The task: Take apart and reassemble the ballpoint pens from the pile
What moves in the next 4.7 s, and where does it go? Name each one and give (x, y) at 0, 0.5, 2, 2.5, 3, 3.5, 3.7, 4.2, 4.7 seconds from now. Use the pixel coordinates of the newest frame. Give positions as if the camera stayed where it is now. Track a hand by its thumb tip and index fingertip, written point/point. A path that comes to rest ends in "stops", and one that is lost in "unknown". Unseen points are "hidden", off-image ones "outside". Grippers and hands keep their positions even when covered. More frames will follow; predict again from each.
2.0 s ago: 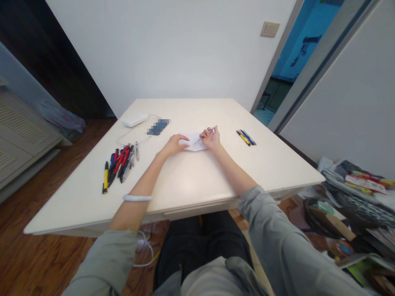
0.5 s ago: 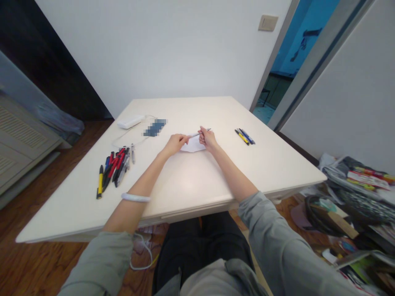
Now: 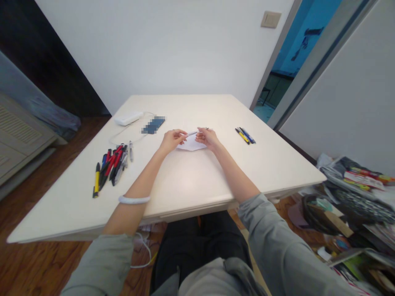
clear ballpoint pen barrel: (196, 132) (193, 138) (194, 141) (195, 139) (198, 140) (201, 141) (204, 140) stops
translucent pen tip section: hidden hidden hidden hidden (178, 133) (176, 130) (181, 138) (189, 156) (206, 153)
thin black ink refill: hidden hidden hidden hidden (188, 137) (192, 136) (195, 133) stops
left hand: (190, 135)/(187, 136) (186, 133)/(183, 134) (187, 134)/(184, 135) (189, 137)/(186, 134) (184, 129)/(180, 134) (178, 125)/(175, 128) (188, 136)/(181, 137) (195, 152)/(188, 152) (191, 142)/(188, 144)
right hand: (196, 127)/(199, 131) (190, 140)/(190, 140) (186, 141)/(190, 145) (186, 142)/(190, 143) (189, 142)/(191, 143) (191, 141)/(194, 142) (193, 138)/(196, 139) stops

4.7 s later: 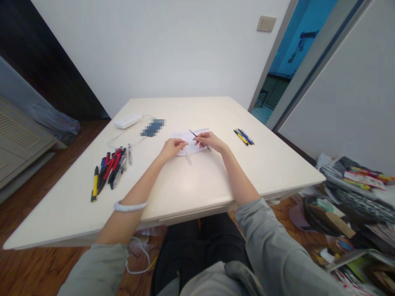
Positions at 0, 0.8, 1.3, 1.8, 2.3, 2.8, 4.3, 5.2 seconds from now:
clear ballpoint pen barrel: (204, 144) (214, 147) (217, 147) (222, 147) (220, 150) (221, 152) (222, 149) (208, 139)
thin black ink refill: (196, 135) (206, 137) (211, 137) (217, 137) (214, 143) (214, 143) (217, 138) (214, 143)
left hand: (190, 144)/(187, 147) (202, 155)/(199, 150) (207, 160)/(203, 152) (208, 151)/(205, 145) (207, 148)/(204, 146) (212, 137)/(207, 141) (215, 137)/(214, 141) (214, 138)/(210, 143)
right hand: (193, 140)/(196, 142) (202, 141)/(205, 144) (209, 141)/(209, 143) (213, 141)/(214, 142) (212, 146)/(214, 149) (210, 147)/(214, 149) (213, 141)/(214, 143) (223, 147)/(220, 143)

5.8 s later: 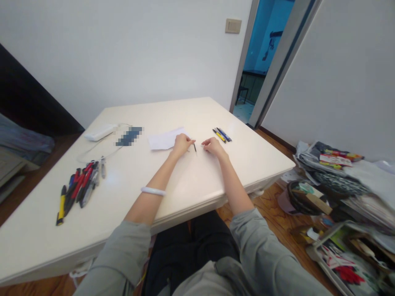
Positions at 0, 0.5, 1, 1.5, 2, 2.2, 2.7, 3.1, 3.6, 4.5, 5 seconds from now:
clear ballpoint pen barrel: (189, 141) (186, 142) (186, 141) (184, 141) (184, 141) (184, 141) (184, 141) (183, 141) (184, 141) (195, 142) (202, 141)
small black pen clicker: hidden (199, 144) (192, 139) (192, 139) (192, 139) (192, 139) (192, 140) (198, 141) (197, 145) stops
left hand: (194, 141)/(192, 145) (187, 142)/(186, 145) (183, 144)/(184, 145) (177, 144)/(179, 140) (175, 143)/(177, 140) (175, 141)/(177, 137) (176, 140)/(178, 138) (183, 141)/(186, 140) (183, 143)/(186, 142) (198, 144)/(200, 144) (204, 144)/(206, 144)
right hand: (205, 148)/(202, 145) (210, 146)/(205, 144) (209, 142)/(207, 140) (210, 139)/(209, 140) (205, 140)/(205, 138) (198, 137)/(197, 137) (194, 140)/(193, 138) (201, 141)/(199, 140) (201, 142)/(199, 140) (211, 142)/(209, 142) (208, 141)/(207, 142)

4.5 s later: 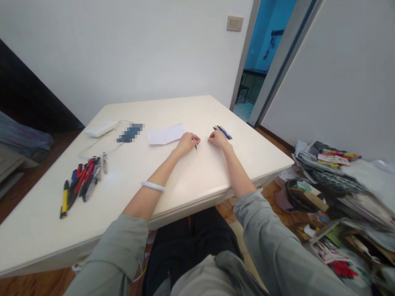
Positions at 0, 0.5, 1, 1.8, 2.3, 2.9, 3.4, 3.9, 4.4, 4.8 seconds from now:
clear ballpoint pen barrel: (195, 140) (202, 139) (200, 136) (188, 132) (189, 133) (188, 135) (187, 137) (182, 142) (185, 145) (187, 145)
small black pen clicker: (198, 143) (198, 143) (198, 143) (198, 143) (198, 143) (198, 143) (198, 143) (199, 143) (197, 137) (190, 131)
left hand: (199, 142)/(201, 142) (204, 142)/(206, 142) (203, 136)/(204, 136) (194, 130)/(194, 131) (195, 130)/(194, 131) (194, 132)/(194, 131) (190, 129)/(189, 131) (184, 132)/(185, 134) (188, 136)/(188, 138) (190, 140)/(190, 139)
right hand: (211, 139)/(209, 139) (208, 139)/(207, 139) (205, 138)/(206, 139) (191, 136)/(193, 137) (190, 136)/(192, 136) (191, 136)/(193, 134) (192, 136)/(193, 136) (199, 144)/(198, 143) (195, 137)/(197, 138) (187, 127)/(186, 130)

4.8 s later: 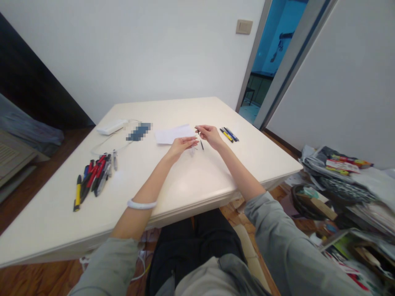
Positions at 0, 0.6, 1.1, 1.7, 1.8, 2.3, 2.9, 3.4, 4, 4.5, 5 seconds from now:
thin black ink refill: (202, 146) (202, 146) (202, 146) (203, 147) (203, 144) (201, 126) (198, 127) (192, 134) (188, 132) (188, 132) (196, 139)
small metal pen spring: (196, 148) (196, 148) (196, 148) (196, 148) (196, 148) hidden hidden hidden (196, 149) (197, 140) (199, 131)
left hand: (198, 140)/(197, 140) (197, 141)/(196, 140) (195, 138)/(194, 138) (191, 135)/(190, 136) (192, 136)/(191, 137) (194, 140)/(195, 141) (195, 142)/(196, 143) (195, 141)/(195, 142) (192, 138)/(191, 136) (192, 138)/(191, 136) (198, 146)/(199, 144)
right hand: (195, 127)/(194, 131) (189, 132)/(191, 134) (191, 130)/(189, 134) (202, 146)/(202, 144) (203, 146)/(202, 143) (199, 122)/(200, 125) (195, 123)/(198, 127) (188, 134)/(192, 137) (195, 148)/(197, 148) (199, 146)/(197, 148) (199, 126)/(200, 127)

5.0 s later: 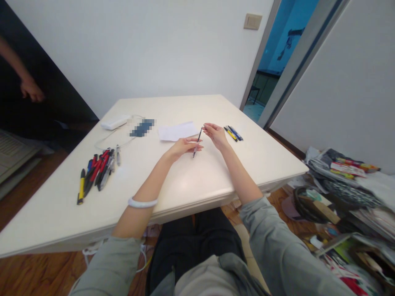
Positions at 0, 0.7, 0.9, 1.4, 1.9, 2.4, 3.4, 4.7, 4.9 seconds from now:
clear ballpoint pen barrel: (196, 150) (196, 150) (195, 150) (193, 149) (194, 148) (187, 143) (194, 150) (193, 137) (195, 137)
translucent pen tip section: hidden hidden hidden hidden hidden hidden (207, 121) (200, 129) (201, 130)
thin black ink refill: (199, 136) (200, 138) (199, 138) (197, 136) (197, 136) (188, 128) (198, 135) hidden hidden
left hand: (201, 144)/(202, 141) (201, 145)/(202, 142) (201, 144)/(202, 142) (200, 143)/(201, 141) (199, 142)/(200, 139) (192, 136)/(191, 135) (200, 145)/(200, 143) (198, 138)/(197, 141) (198, 138)/(196, 140)
right hand: (203, 124)/(204, 125) (202, 123)/(203, 125) (201, 124)/(201, 126) (198, 128)/(198, 130) (199, 125)/(197, 127) (194, 148)/(195, 147) (205, 117)/(204, 120) (193, 132)/(197, 136) (191, 133)/(199, 137)

